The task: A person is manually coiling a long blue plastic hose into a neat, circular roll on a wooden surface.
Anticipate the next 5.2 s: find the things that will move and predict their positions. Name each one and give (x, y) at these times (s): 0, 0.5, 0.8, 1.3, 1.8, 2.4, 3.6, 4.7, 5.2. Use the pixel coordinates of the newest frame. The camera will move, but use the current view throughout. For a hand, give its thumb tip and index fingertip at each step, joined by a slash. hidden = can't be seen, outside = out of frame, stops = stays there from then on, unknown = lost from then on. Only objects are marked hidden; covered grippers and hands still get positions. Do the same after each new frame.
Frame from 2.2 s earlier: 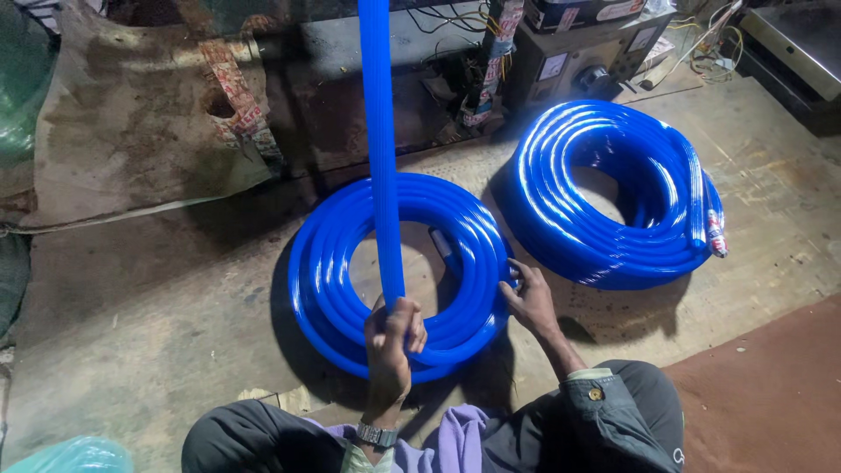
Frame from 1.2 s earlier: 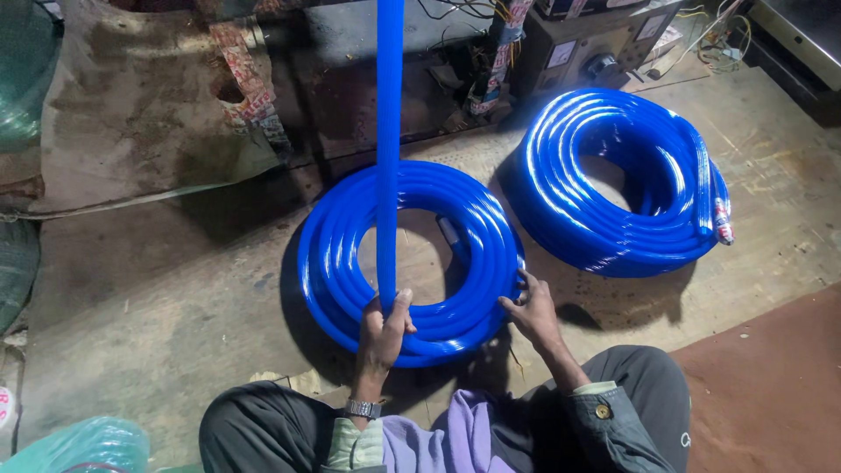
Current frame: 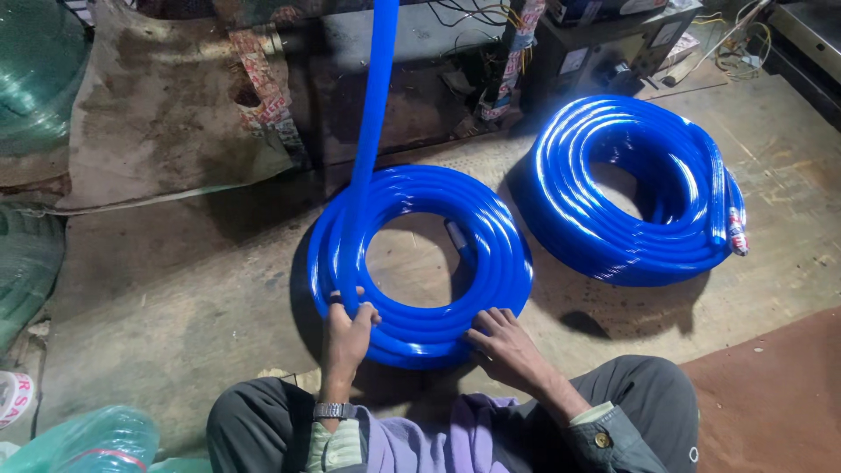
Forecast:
long blue plastic hose: (352, 244) (346, 246) (342, 244) (336, 252) (336, 255) (335, 258) (337, 261) (343, 262) (350, 265)
left hand: (368, 309)/(366, 292) (332, 246)/(330, 259) (320, 251)/(337, 264) (317, 248)/(324, 250) (322, 256)/(316, 266) (318, 244)/(291, 234) (328, 255)/(308, 235) (328, 257)/(320, 234) (322, 265)/(333, 239)
right hand: (473, 349)/(465, 336) (467, 346)/(463, 338) (464, 345)/(459, 339) (465, 350)/(465, 347) (437, 363)/(431, 359) (416, 361)/(413, 361) (414, 353)/(399, 333) (368, 340)/(364, 332) (386, 110)/(403, 79)

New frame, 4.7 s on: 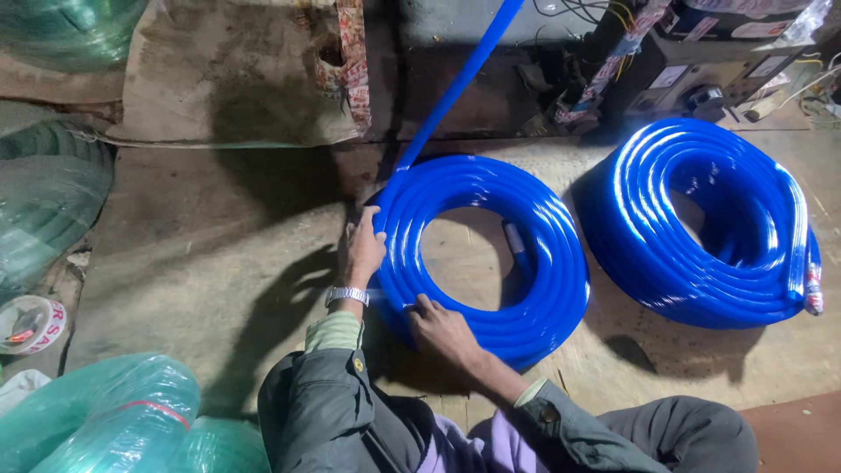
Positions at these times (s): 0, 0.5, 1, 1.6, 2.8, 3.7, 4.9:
left hand: (383, 234)/(378, 208) (377, 241)/(390, 216) (378, 236)/(387, 213) (382, 229)/(390, 213) (382, 225)/(391, 210) (381, 247)/(373, 229) (376, 229)/(379, 214)
right hand: (416, 326)/(412, 317) (489, 91)/(511, 61) (533, 67)/(541, 60) (546, 108)/(560, 95) (563, 135)/(575, 122) (567, 171)/(573, 152) (578, 184)/(588, 175)

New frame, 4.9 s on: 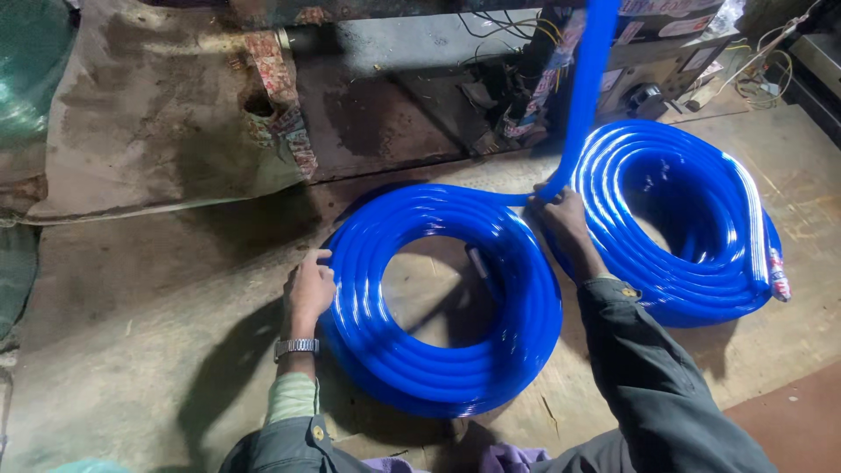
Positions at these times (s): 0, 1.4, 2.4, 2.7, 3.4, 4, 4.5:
long blue plastic hose: (359, 273) (359, 280) (364, 277) (365, 276) (367, 277) (364, 274) (397, 274)
left hand: (330, 272)/(332, 255) (326, 290)/(322, 277) (354, 318)/(326, 287) (354, 322)/(326, 288) (365, 338)/(331, 300) (527, 212)/(485, 169) (603, 292)/(600, 280)
right hand: (527, 198)/(536, 187) (549, 247)/(557, 236) (573, 269)/(586, 254) (573, 287)/(578, 271) (568, 304)/(574, 284) (563, 329)/(550, 300) (577, 275)/(577, 278)

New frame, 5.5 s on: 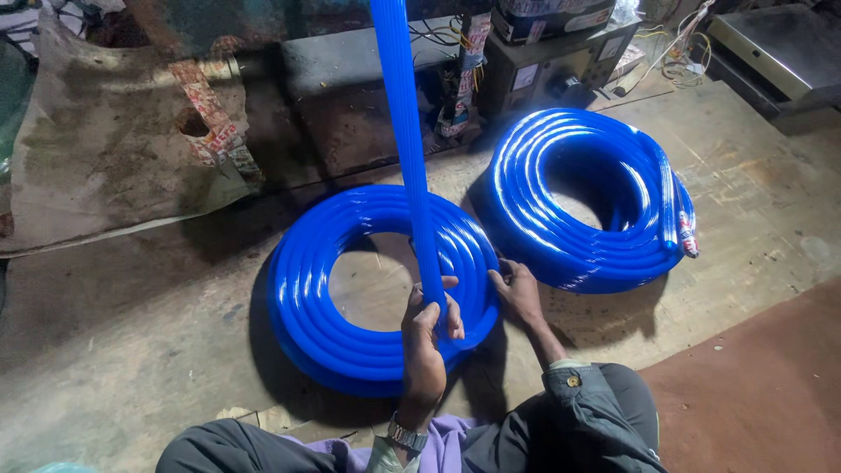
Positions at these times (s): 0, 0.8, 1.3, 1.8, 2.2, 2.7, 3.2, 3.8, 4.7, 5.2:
long blue plastic hose: (307, 268) (309, 268) (304, 273) (303, 273) (305, 268) (305, 269) (304, 273) (293, 285) (300, 274) (303, 269)
left hand: (431, 300)/(455, 286) (442, 334)/(444, 346) (422, 352)/(428, 370) (418, 344)/(416, 384) (401, 336)/(402, 363) (382, 340)/(394, 365) (321, 284)/(296, 279) (291, 325)/(312, 321) (295, 314)/(298, 330) (278, 317)/(291, 316)
right hand: (488, 271)/(500, 259) (493, 280)/(502, 258) (486, 306)/(503, 282) (481, 322)/(503, 294) (476, 328)/(500, 299) (463, 344)/(501, 312) (463, 345)/(497, 309) (457, 380)/(449, 370) (430, 389)/(429, 387) (420, 397)/(402, 385)

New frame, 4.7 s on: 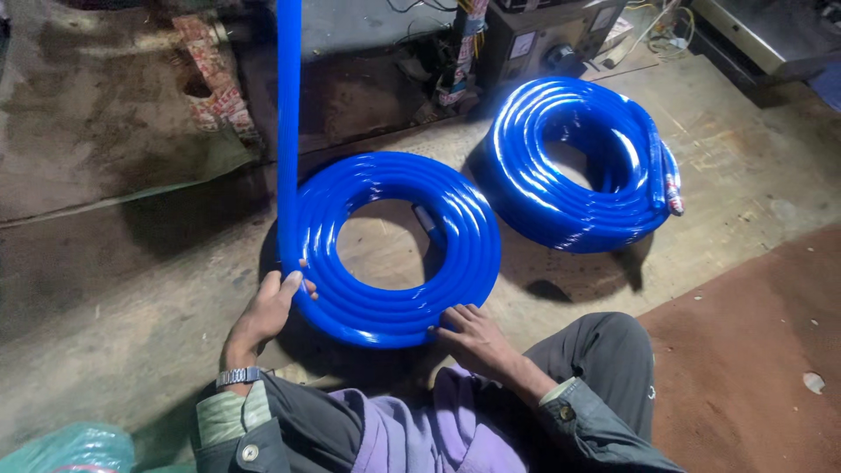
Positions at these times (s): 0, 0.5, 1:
left hand: (314, 269)/(314, 286) (297, 272)/(307, 273) (305, 268)/(276, 272)
right hand: (443, 339)/(442, 337) (433, 347)/(416, 336) (476, 311)/(470, 308)

